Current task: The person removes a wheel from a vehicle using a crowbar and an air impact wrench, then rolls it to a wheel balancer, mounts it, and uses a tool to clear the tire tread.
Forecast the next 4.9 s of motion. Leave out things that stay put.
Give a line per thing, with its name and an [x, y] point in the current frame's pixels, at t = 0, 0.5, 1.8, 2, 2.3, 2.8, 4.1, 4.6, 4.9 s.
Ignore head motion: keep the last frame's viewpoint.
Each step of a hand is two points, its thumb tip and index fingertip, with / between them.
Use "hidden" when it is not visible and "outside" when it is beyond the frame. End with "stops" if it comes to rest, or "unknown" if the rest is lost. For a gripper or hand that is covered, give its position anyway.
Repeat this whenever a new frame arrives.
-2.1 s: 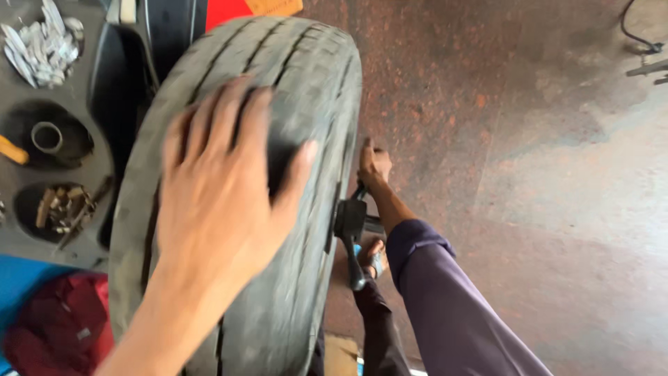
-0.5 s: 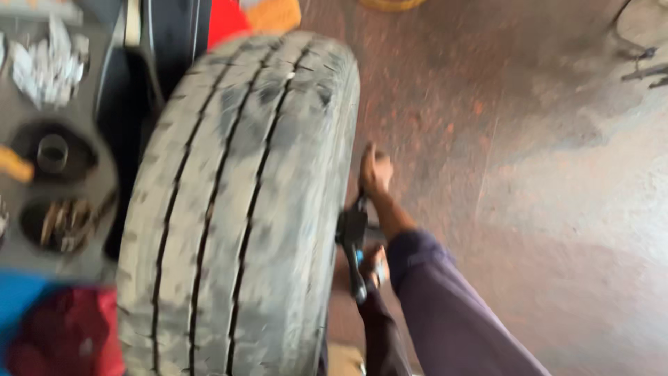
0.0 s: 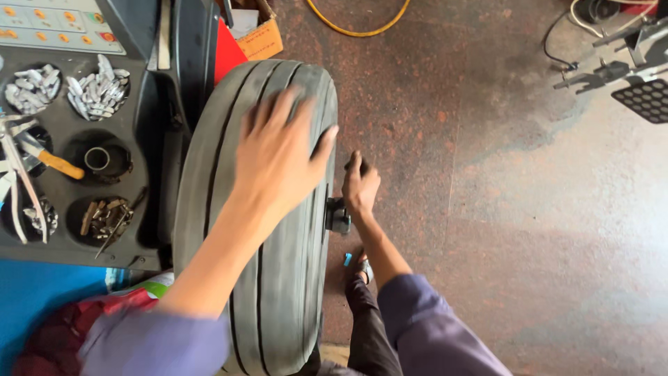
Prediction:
car wheel with grey tire: [257, 214] [244, 208] [254, 226] [252, 226] [252, 221] [253, 219] [261, 227] stops
dark-handled screwdriver: [122, 221] [122, 221] [122, 221] [122, 221] [122, 221] [122, 221] [122, 221] [117, 224] outside
left hand: [327, 134]/[306, 103] [317, 154]/[270, 100] [321, 216]/[292, 166] [317, 200]/[282, 145] [291, 208]/[242, 147] [281, 343]/[243, 291] [66, 207]/[63, 193] [100, 243]/[105, 231] [113, 374]/[130, 342]
right hand: [358, 152]/[350, 167] [351, 139]/[353, 149] [343, 204]/[347, 207] [344, 211]/[334, 242] [342, 225]/[334, 249] [339, 222]/[337, 231] [358, 274]/[371, 260] outside outside

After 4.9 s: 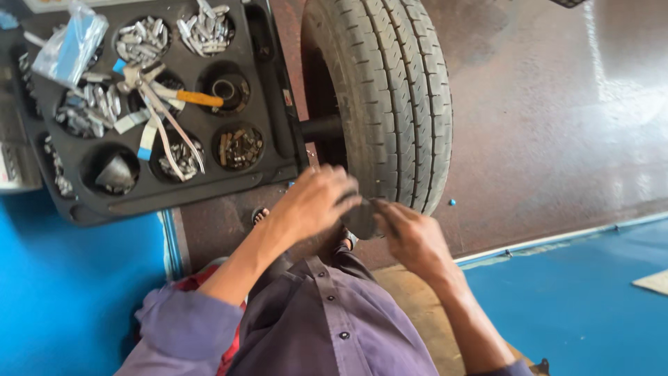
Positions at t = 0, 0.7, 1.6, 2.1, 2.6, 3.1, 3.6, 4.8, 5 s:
car wheel with grey tire: [378, 110] [391, 116] [385, 116] [380, 107] [382, 115] [383, 113] [375, 110] [382, 102] [384, 104]
dark-handled screwdriver: [374, 206] [417, 201] [481, 186] [452, 218] [439, 144] [458, 102] [461, 136] [466, 145] [464, 138]
left hand: [354, 198]/[348, 183] [366, 143]/[363, 110] [410, 157]/[388, 117] [433, 84]/[429, 43] [415, 114]/[409, 78] [400, 100]/[393, 66] [404, 142]/[394, 117] [403, 111]/[408, 77] [402, 113]/[408, 80]
right hand: [378, 221]/[376, 202] [428, 210]/[423, 197] [482, 194]/[473, 177] [454, 233]/[458, 211] [438, 171]/[444, 142] [448, 118]/[465, 89] [459, 133]/[462, 119] [486, 148]/[475, 145] [483, 139]/[473, 141]

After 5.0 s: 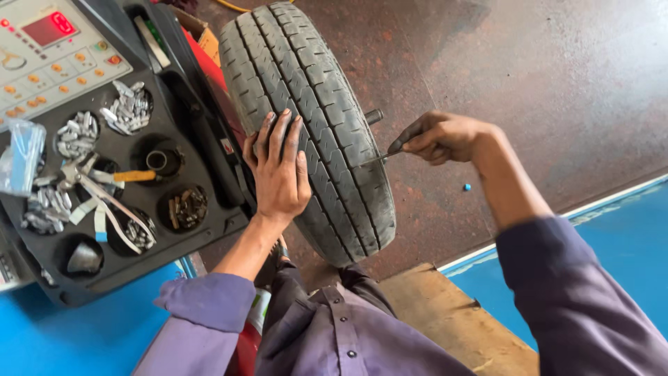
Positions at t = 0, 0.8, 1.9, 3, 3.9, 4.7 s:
car wheel with grey tire: [308, 134] [304, 140] [303, 129] [302, 138] [299, 131] [285, 129]
dark-handled screwdriver: [392, 153] [388, 166] [386, 126] [389, 126] [304, 116] [279, 75]
left hand: [300, 154]/[295, 119] [310, 157]/[285, 134] [304, 165]/[286, 135] [311, 182]/[285, 152] [263, 161]/[247, 143] [269, 164]/[245, 146]
right hand: [411, 150]/[403, 153] [392, 174]/[385, 163] [393, 126]/[383, 127] [388, 134]/[380, 121] [309, 143]/[307, 113] [293, 104]/[281, 71]

